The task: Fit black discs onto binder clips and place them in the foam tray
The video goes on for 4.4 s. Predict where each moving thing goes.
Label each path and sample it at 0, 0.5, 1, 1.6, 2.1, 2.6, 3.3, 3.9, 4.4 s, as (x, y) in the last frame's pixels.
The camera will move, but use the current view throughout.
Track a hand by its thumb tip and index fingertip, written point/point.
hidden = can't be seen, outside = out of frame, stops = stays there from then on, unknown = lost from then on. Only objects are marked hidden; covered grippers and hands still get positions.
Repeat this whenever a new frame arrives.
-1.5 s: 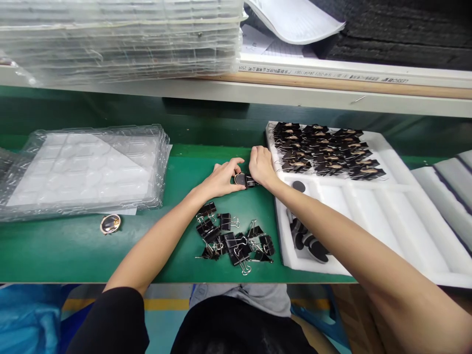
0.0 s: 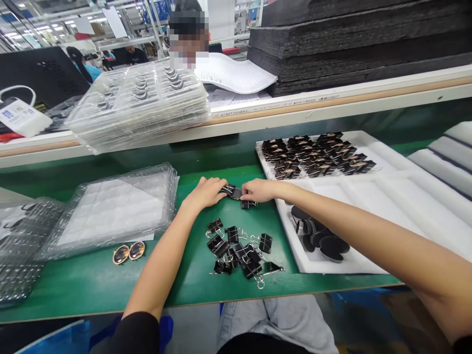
gold watch case with black disc: (237, 194) (230, 195) (238, 201) (240, 200) (241, 201) (241, 200) (261, 197) (404, 143) hidden
black binder clip: (229, 190) (221, 193) (230, 199) (232, 198) (232, 199) (232, 198) (250, 198) (387, 142) hidden
black binder clip: (248, 204) (249, 202) (249, 202) (250, 201) (250, 201) (250, 200) (273, 196) (422, 143) hidden
left hand: (225, 193)/(226, 189) (223, 199)/(221, 190) (229, 206)/(228, 197) (232, 205)/(230, 197) (233, 207)/(232, 198) (234, 205)/(233, 197) (256, 194)/(246, 205) (241, 179)/(239, 181) (236, 180)/(234, 187)
right hand: (243, 198)/(247, 198) (243, 173)/(248, 173) (247, 174)/(250, 172) (247, 174)/(249, 175) (246, 173)/(249, 175) (246, 169)/(245, 174) (269, 199)/(266, 196) (407, 148)/(399, 142) unknown

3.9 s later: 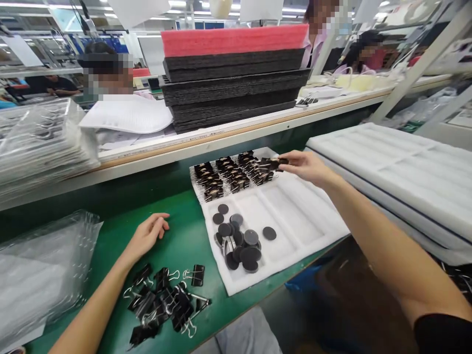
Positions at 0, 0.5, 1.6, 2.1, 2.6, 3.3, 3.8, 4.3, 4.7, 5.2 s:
gold watch case with black disc: (274, 163) hidden (268, 147) (265, 149) (261, 152) hidden hidden hidden hidden hidden
black binder clip: (266, 163) hidden (264, 149) (261, 152) (257, 153) hidden hidden hidden hidden hidden
black binder clip: (282, 162) hidden (274, 144) (270, 147) (265, 150) hidden hidden hidden hidden hidden
gold watch case: outside outside outside outside outside outside outside (54, 348) (136, 269) (158, 230)
black disc: hidden hidden hidden hidden hidden hidden hidden hidden (191, 227) (164, 223)
left hand: (166, 216)/(170, 216) (164, 217)/(168, 222) (166, 222)/(168, 226) (167, 222)/(168, 227) (168, 218)/(170, 223) (190, 329)/(186, 285) (49, 346)/(29, 353) outside/(52, 345) (138, 272)/(141, 265) (160, 243)/(156, 221)

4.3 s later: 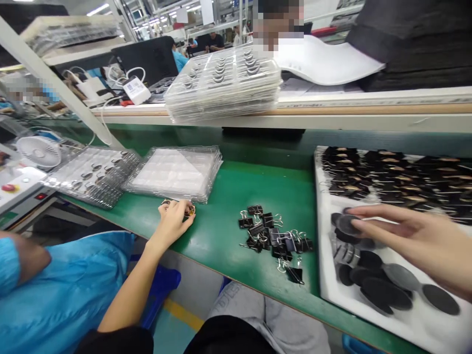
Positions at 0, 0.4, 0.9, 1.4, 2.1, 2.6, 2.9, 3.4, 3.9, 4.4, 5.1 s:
gold watch case: (189, 209) (236, 201) (259, 184) (257, 185) (257, 183) (258, 182) (259, 185) (265, 192) (273, 194) (274, 194) (264, 192)
black disc: hidden (322, 202) (271, 181) (258, 183) (256, 182) (257, 181) (258, 184) (264, 191) (272, 192) (273, 193) (263, 191)
black binder clip: hidden (266, 217) (266, 217) (266, 217) (270, 218) (282, 193) (284, 195) (285, 195) (287, 197) (286, 196) (266, 184)
left hand: (193, 215)/(192, 208) (240, 205)/(243, 201) (260, 195)/(264, 177) (258, 190)/(263, 172) (257, 188)/(258, 172) (259, 188)/(254, 187) (259, 190)/(257, 188) (265, 195)/(261, 194) (273, 197)/(270, 194) (275, 198)/(273, 194) (259, 186)/(269, 180)

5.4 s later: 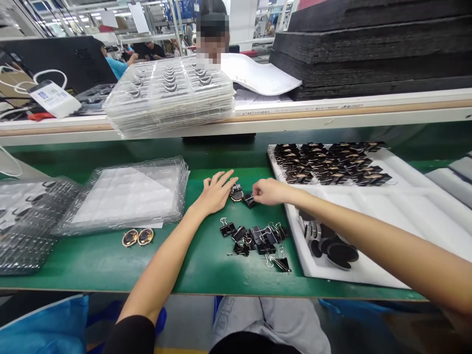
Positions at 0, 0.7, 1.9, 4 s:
gold watch case: (237, 195) (245, 193) (250, 195) (387, 144)
black disc: (237, 195) (245, 193) (250, 195) (388, 143)
black binder clip: (235, 188) (237, 193) (242, 195) (374, 146)
black binder clip: (249, 199) (256, 198) (258, 198) (399, 144)
left hand: (230, 191)/(236, 182) (236, 197)/(236, 188) (242, 198)/(245, 189) (235, 181)/(229, 188)
right hand: (255, 200)/(255, 201) (252, 168)/(252, 170) (255, 168)/(255, 172) (394, 144)/(386, 141)

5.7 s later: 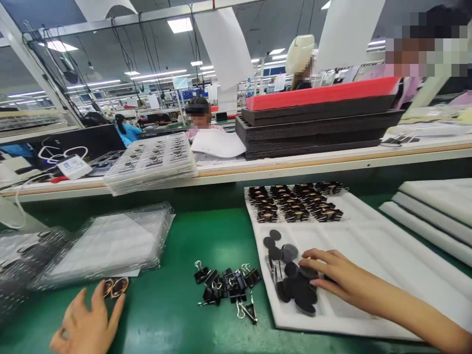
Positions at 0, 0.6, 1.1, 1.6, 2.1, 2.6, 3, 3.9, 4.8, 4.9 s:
gold watch case: (107, 287) (132, 286) (224, 241) (222, 245) (221, 245) (221, 245) (222, 246) (215, 238) (219, 238) (221, 238)
black disc: hidden (273, 245) (225, 230) (224, 244) (227, 241) (224, 243) (222, 245) (215, 238) (220, 237) (222, 237)
black binder clip: hidden hidden hidden hidden (228, 279) (228, 279) (228, 279) (231, 237) (237, 237) (237, 238)
left hand: (119, 294)/(108, 280) (131, 295)/(133, 293) (219, 247)/(222, 232) (220, 254)/(223, 235) (220, 254)/(223, 235) (222, 254)/(225, 237) (222, 244)/(223, 237) (214, 246)/(214, 236) (219, 243)/(220, 243) (221, 244)/(222, 243)
right hand: (311, 278)/(296, 267) (273, 242)/(268, 242) (233, 231)/(227, 231) (229, 246)/(221, 243) (232, 243)/(225, 239) (228, 248)/(222, 246) (227, 263)/(233, 263) (226, 226)/(231, 228) (235, 210)/(237, 210) (234, 210)/(237, 211)

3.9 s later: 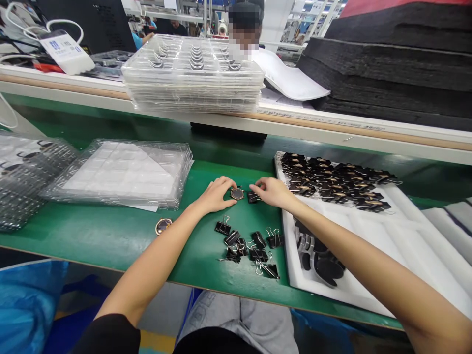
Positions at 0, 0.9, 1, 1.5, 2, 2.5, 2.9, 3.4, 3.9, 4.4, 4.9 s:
gold watch case: (237, 194) (241, 194) (244, 195) (247, 195) (246, 195) (235, 195) (234, 193) (236, 192) (237, 194) (242, 193) (243, 193)
black disc: (237, 194) (241, 194) (244, 195) (247, 195) (246, 194) (235, 195) (234, 192) (236, 193) (237, 193) (242, 192) (243, 192)
black binder clip: (254, 197) (255, 198) (255, 199) (254, 198) (254, 196) (238, 187) (230, 187) (228, 191) (229, 193) (235, 191) (237, 190)
black binder clip: (258, 240) (258, 240) (258, 240) (258, 240) (258, 240) (258, 240) (253, 207) (247, 195) (250, 197) stops
left hand: (234, 201)/(236, 192) (240, 200)/(240, 199) (242, 201)/(242, 200) (247, 203)/(246, 200) (247, 203)/(245, 200) (240, 204)/(239, 181) (236, 200)/(232, 177) (232, 197)/(230, 184) (229, 199)/(231, 189) (233, 194)/(239, 186) (234, 192)/(244, 184)
right hand: (251, 185)/(253, 188) (261, 171)/(260, 171) (261, 171)/(260, 172) (261, 170)/(260, 172) (261, 169)/(259, 172) (253, 233)/(261, 229) (262, 204)/(260, 211) (256, 196)/(251, 202) (250, 168)/(253, 172) stops

